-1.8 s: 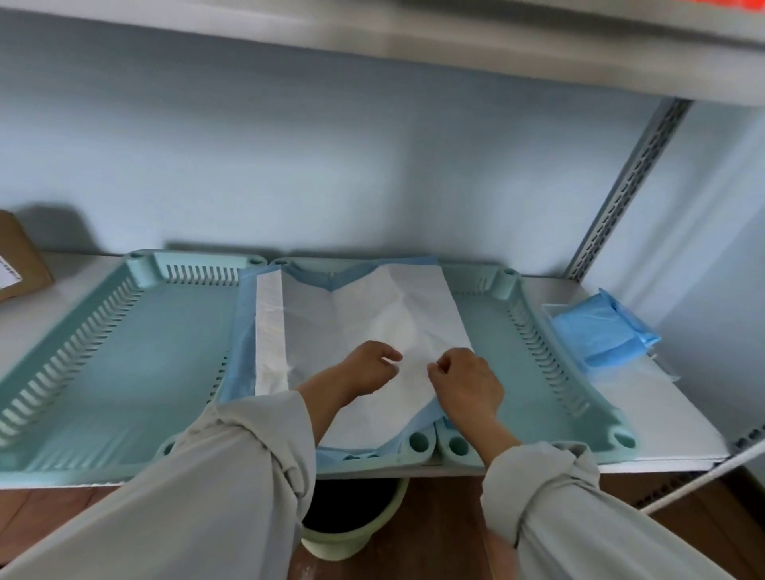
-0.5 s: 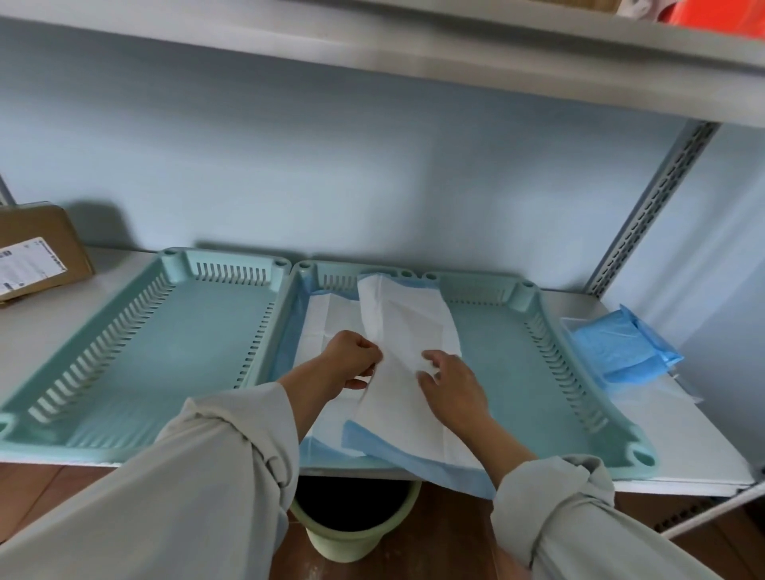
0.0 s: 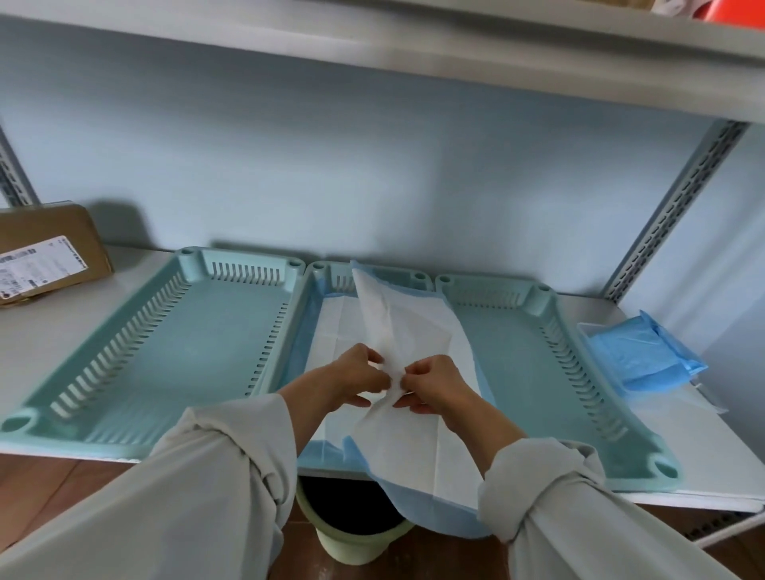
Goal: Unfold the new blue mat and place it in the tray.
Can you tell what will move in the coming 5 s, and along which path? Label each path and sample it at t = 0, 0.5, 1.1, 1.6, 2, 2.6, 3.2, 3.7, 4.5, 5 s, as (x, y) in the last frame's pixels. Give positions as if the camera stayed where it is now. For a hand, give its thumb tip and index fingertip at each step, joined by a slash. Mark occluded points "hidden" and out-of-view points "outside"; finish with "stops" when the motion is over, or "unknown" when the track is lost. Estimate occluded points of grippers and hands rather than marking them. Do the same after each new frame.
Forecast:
white pad with blue border: (397, 389) (403, 377) (429, 344) (421, 356) (415, 356) (438, 284) (396, 358) (418, 357) (419, 375) (452, 364)
left hand: (396, 382)/(384, 359) (393, 321)/(410, 311) (390, 263)/(389, 253) (430, 281)/(431, 269) (448, 297)/(448, 258) (365, 244)/(354, 243) (341, 408)/(339, 380) (404, 376)/(409, 362) (419, 388)/(398, 389) (421, 304)/(408, 288)
right hand: (402, 379)/(399, 377) (457, 343)/(441, 354) (505, 289)/(579, 285) (455, 311)/(478, 257) (447, 299)/(460, 283) (494, 240)/(484, 228) (465, 415)/(456, 410) (495, 408)/(518, 412) (434, 421)/(453, 436) (491, 305)/(498, 306)

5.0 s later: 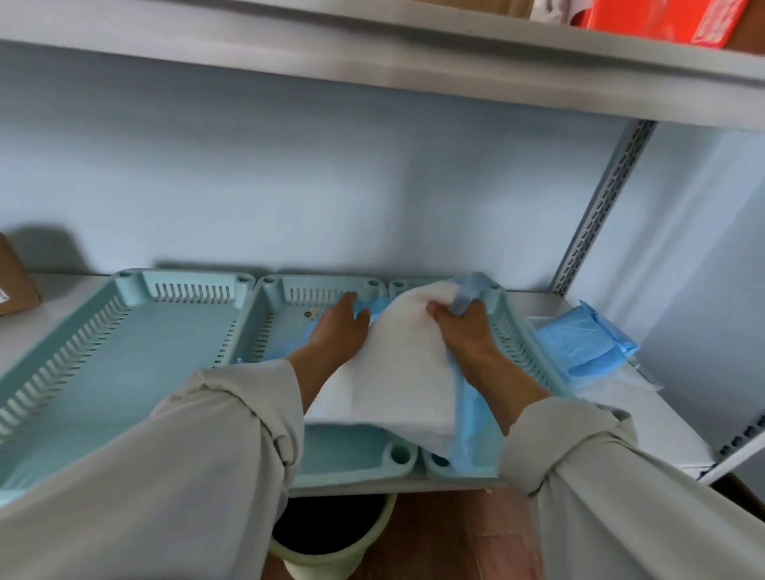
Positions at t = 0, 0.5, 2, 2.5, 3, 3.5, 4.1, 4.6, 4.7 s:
white pad with blue border: (400, 365) (403, 367) (421, 375) (407, 365) (387, 357) (375, 350) (360, 379) stops
left hand: (366, 307)/(354, 293) (402, 347)/(394, 347) (403, 391)/(405, 382) (303, 393)/(291, 377) (316, 395)/(295, 413) (297, 337)/(292, 342) (262, 414)/(255, 385) (312, 447)/(334, 401) (324, 457)/(340, 408)
right hand: (431, 302)/(440, 303) (464, 389)/(470, 394) (472, 384)/(486, 344) (375, 392)/(368, 373) (382, 359)/(379, 363) (373, 348)/(371, 366) (367, 387)/(366, 378) (352, 442)/(341, 424) (358, 456)/(348, 418)

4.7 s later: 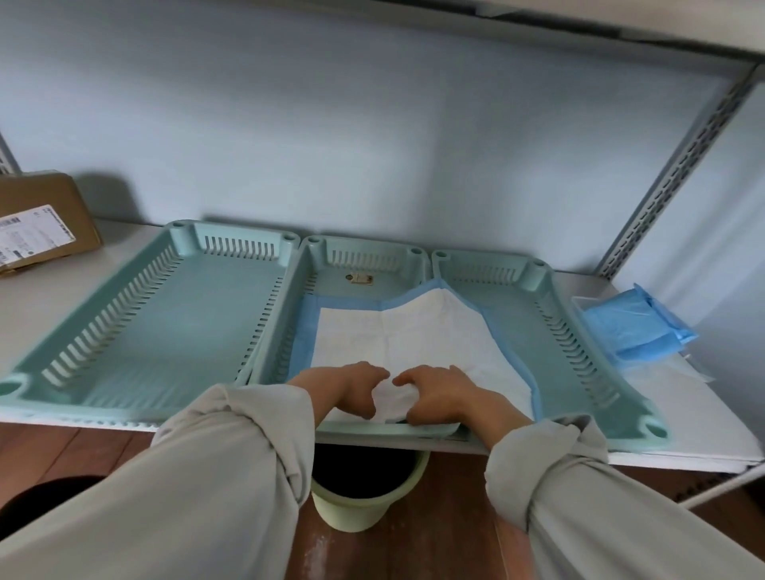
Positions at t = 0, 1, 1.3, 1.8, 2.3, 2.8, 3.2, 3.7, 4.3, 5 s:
white pad with blue border: (409, 347) (427, 312) (441, 320) (458, 321) (443, 331) (447, 345) (453, 351) (455, 267) (433, 371) (357, 333)
left hand: (372, 412)/(386, 369) (358, 317)/(374, 305) (416, 331)/(432, 315) (429, 336)/(430, 330) (449, 288)/(450, 306) (465, 293)/(466, 270) (479, 299)/(483, 286) (441, 213)/(460, 226) (388, 370)/(384, 327) (378, 387)/(383, 354)
right hand: (405, 415)/(394, 379) (488, 326)/(474, 296) (478, 343)/(457, 321) (518, 316)/(512, 317) (516, 288)/(576, 275) (485, 263)/(492, 265) (498, 256)/(502, 249) (498, 259)/(529, 241) (387, 407)/(403, 366) (445, 343)/(455, 336)

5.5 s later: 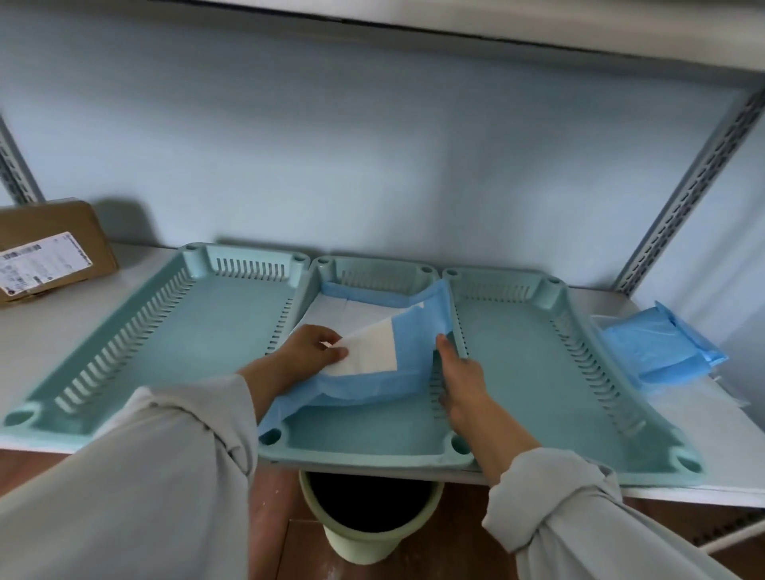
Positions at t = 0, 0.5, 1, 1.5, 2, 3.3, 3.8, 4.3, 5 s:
white pad with blue border: (365, 347) (373, 369) (379, 386) (385, 389) (461, 324) (539, 372) stops
left hand: (346, 348)/(341, 340) (321, 365)/(315, 356) (309, 400)/(303, 387) (328, 409)/(341, 376) (399, 317)/(412, 257) (517, 438)/(506, 382) (516, 419)/(512, 390) (498, 438)/(493, 434) (504, 397)/(489, 362)
right hand: (434, 333)/(436, 359) (448, 393)/(477, 374) (469, 402)/(467, 382) (457, 386)/(433, 353) (543, 329)/(532, 286) (592, 428)/(590, 405) (596, 423)/(590, 412) (547, 467)/(549, 440) (515, 411)/(508, 375)

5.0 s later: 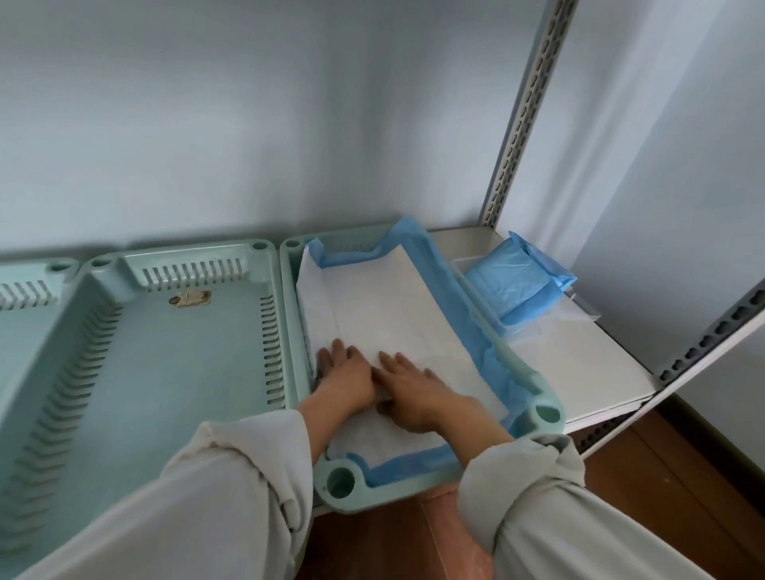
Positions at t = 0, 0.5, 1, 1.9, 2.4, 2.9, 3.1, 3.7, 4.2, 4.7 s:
white pad with blue border: (400, 347) (390, 345) (388, 346) (373, 334) (383, 345) (390, 345) stops
left hand: (366, 384)/(347, 344) (355, 331)/(342, 290) (330, 309)/(313, 287) (342, 296)/(313, 264) (358, 304)/(342, 273) (372, 391)/(359, 327) (341, 438)/(332, 387) (362, 447)/(342, 401) (347, 420)/(350, 355) (384, 423)/(373, 332)
right hand: (379, 398)/(369, 355) (377, 342)/(372, 305) (389, 317)/(413, 291) (362, 281)/(374, 255) (360, 301)/(370, 272) (383, 354)/(399, 305) (370, 448)/(382, 357) (390, 473)/(399, 376) (390, 453)/(415, 358) (390, 421)/(406, 355)

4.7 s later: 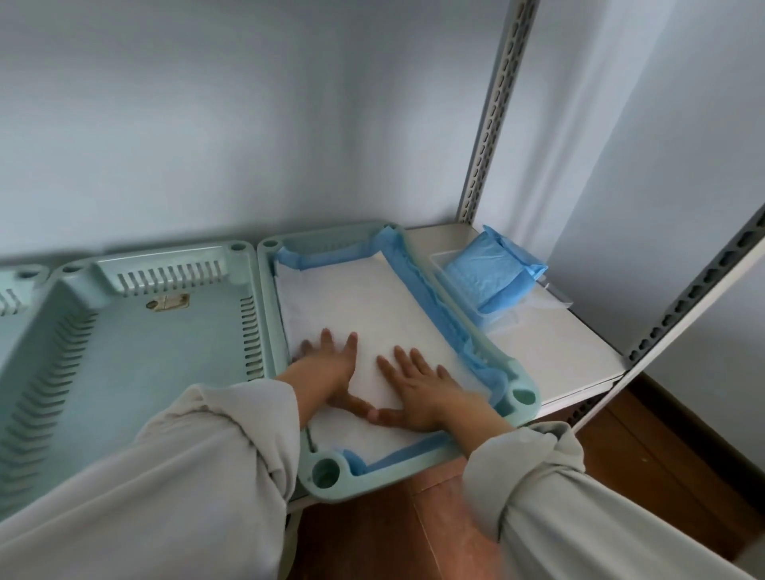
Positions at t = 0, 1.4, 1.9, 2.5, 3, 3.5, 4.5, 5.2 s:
white pad with blue border: (373, 341) (394, 341) stops
folded blue pad: (493, 270) (490, 269) (488, 267) (457, 246) (231, 297) (198, 387) (182, 410) (200, 388)
left hand: (367, 414)/(353, 327) (432, 289)/(454, 269) (422, 288)/(441, 267) (390, 239)/(374, 193) (184, 289)/(196, 318) (159, 361)/(173, 363) (130, 369)/(57, 301) (90, 340)/(61, 338)
right hand: (373, 412)/(387, 347) (489, 276)/(494, 262) (494, 275)/(488, 276) (440, 223)/(422, 207) (186, 324)/(189, 304) (103, 392)/(139, 376) (164, 343)/(177, 356) (246, 301)/(255, 312)

